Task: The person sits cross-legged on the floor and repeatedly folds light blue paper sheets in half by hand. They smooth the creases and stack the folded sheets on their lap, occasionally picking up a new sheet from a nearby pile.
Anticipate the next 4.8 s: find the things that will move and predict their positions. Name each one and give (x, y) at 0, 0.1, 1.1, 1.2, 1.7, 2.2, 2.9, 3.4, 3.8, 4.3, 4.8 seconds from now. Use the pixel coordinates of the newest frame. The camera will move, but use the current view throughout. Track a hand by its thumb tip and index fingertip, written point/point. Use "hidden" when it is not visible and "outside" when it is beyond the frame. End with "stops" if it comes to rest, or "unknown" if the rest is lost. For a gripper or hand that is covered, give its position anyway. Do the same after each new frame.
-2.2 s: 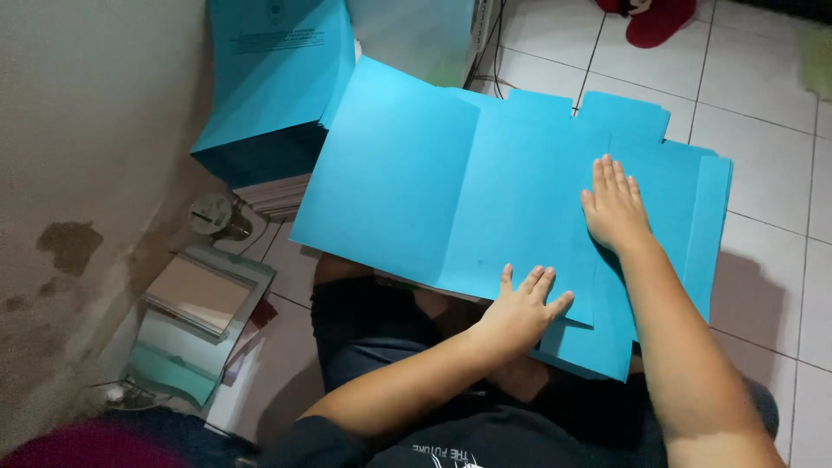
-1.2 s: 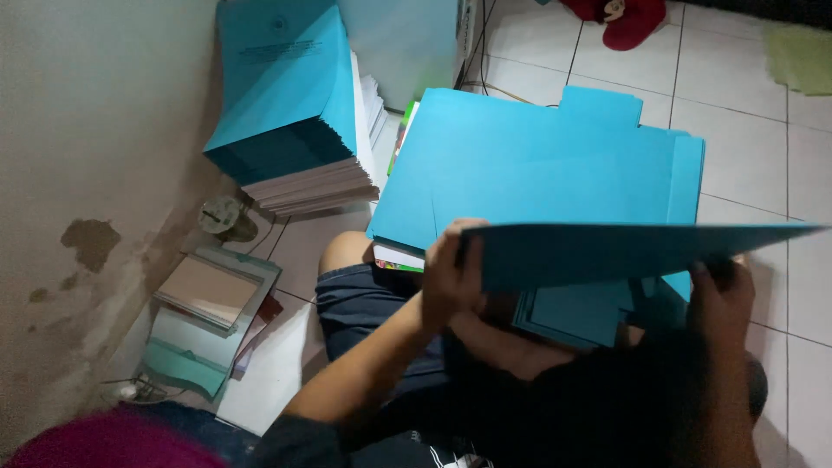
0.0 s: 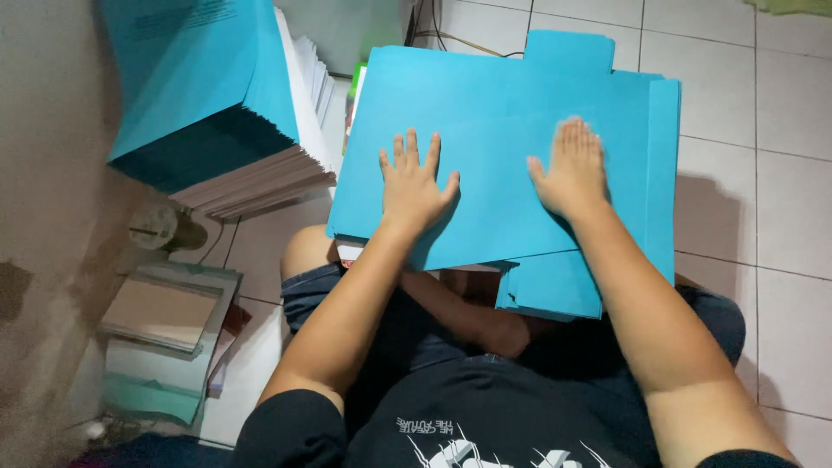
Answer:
light blue paper folder: (491, 192) (517, 193) (519, 187) (521, 183) (507, 186) (507, 188) (507, 181) (499, 188) (557, 172) (277, 67) (146, 49)
left hand: (456, 176)/(434, 139) (457, 176)/(437, 139) (450, 174)/(429, 136) (446, 172)/(427, 135) (513, 219)/(505, 177) (485, 166)/(473, 131) (465, 278)/(462, 211) (449, 275)/(455, 229) (401, 240)/(410, 231) (150, 159)/(91, 118) (129, 143)/(96, 120)
right hand: (524, 166)/(553, 130) (459, 170)/(477, 127) (452, 174)/(457, 135) (450, 172)/(452, 131) (565, 186)/(596, 152) (523, 176)/(546, 140) (581, 233)/(607, 198) (543, 230)/(564, 191) (613, 245)/(663, 209) (364, 135)/(374, 59) (203, 109)/(219, 66)

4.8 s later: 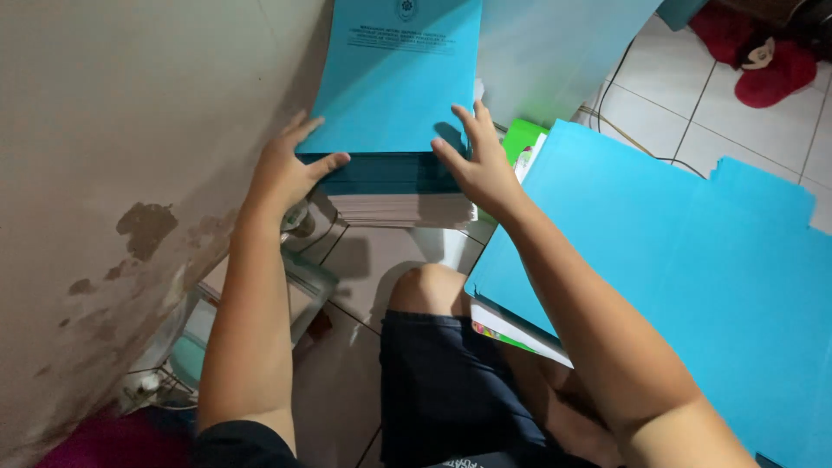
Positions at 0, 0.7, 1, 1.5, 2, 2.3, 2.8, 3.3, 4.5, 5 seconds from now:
light blue paper folder: (394, 72) (398, 74) (400, 72) (407, 93) stops
light blue paper folder: (682, 279) (682, 279) (682, 279) (682, 279) (663, 281) (669, 289) (667, 284) (667, 285) (657, 275) (658, 273)
left hand: (352, 155)/(323, 119) (354, 146)/(324, 124) (353, 148)/(330, 135) (468, 244)/(472, 233) (656, 434)/(697, 372) (645, 435)/(697, 370) (655, 437)/(692, 371) (655, 433)/(690, 372) (673, 391)/(690, 375) (672, 407)/(688, 372)
right hand: (430, 145)/(451, 107) (437, 143)/(462, 115) (440, 147)/(461, 118) (549, 275)/(571, 207) (699, 463)/(725, 408) outside/(726, 406) outside/(715, 410) outside/(709, 411) (703, 396)/(735, 369) (717, 377)/(765, 358)

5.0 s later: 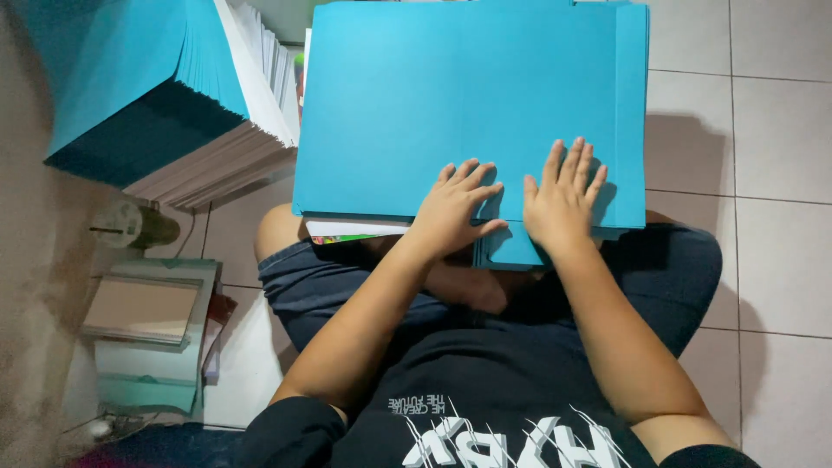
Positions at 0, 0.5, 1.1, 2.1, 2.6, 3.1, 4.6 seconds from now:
light blue paper folder: (471, 114) (474, 115) (375, 101) (364, 119) (363, 118) (364, 125) (465, 135)
left hand: (500, 224)/(501, 189) (506, 208)/(502, 195) (388, 170)/(384, 148) (471, 223)/(491, 192) (479, 220)/(501, 196) (472, 232)/(497, 193) (349, 118)/(341, 101)
right hand: (528, 181)/(559, 144) (530, 228)/(529, 188) (485, 198)/(451, 172) (505, 189)/(501, 155) (505, 194)/(502, 151) (485, 53)/(493, 18) (558, 134)/(581, 97)

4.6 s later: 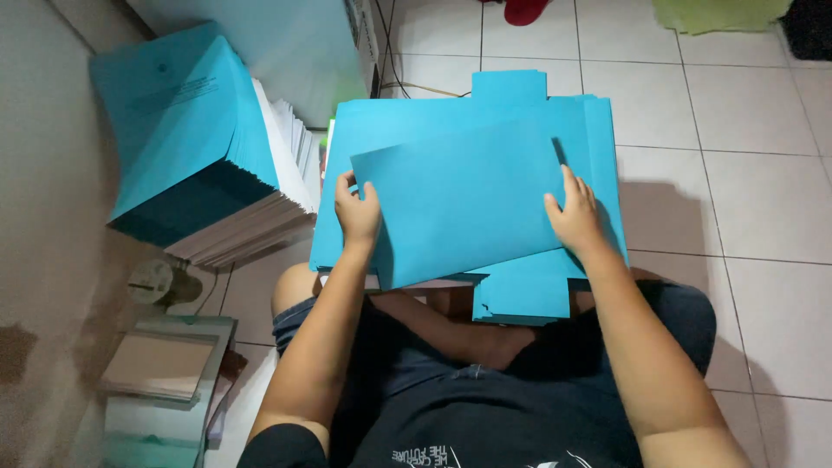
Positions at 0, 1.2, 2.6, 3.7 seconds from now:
left hand: (366, 187)/(360, 174) (419, 192)/(401, 161) (490, 237)/(499, 211) (416, 195)/(401, 167)
right hand: (546, 200)/(563, 169) (443, 180)/(445, 148) (515, 196)/(538, 164) (523, 193)/(543, 166)

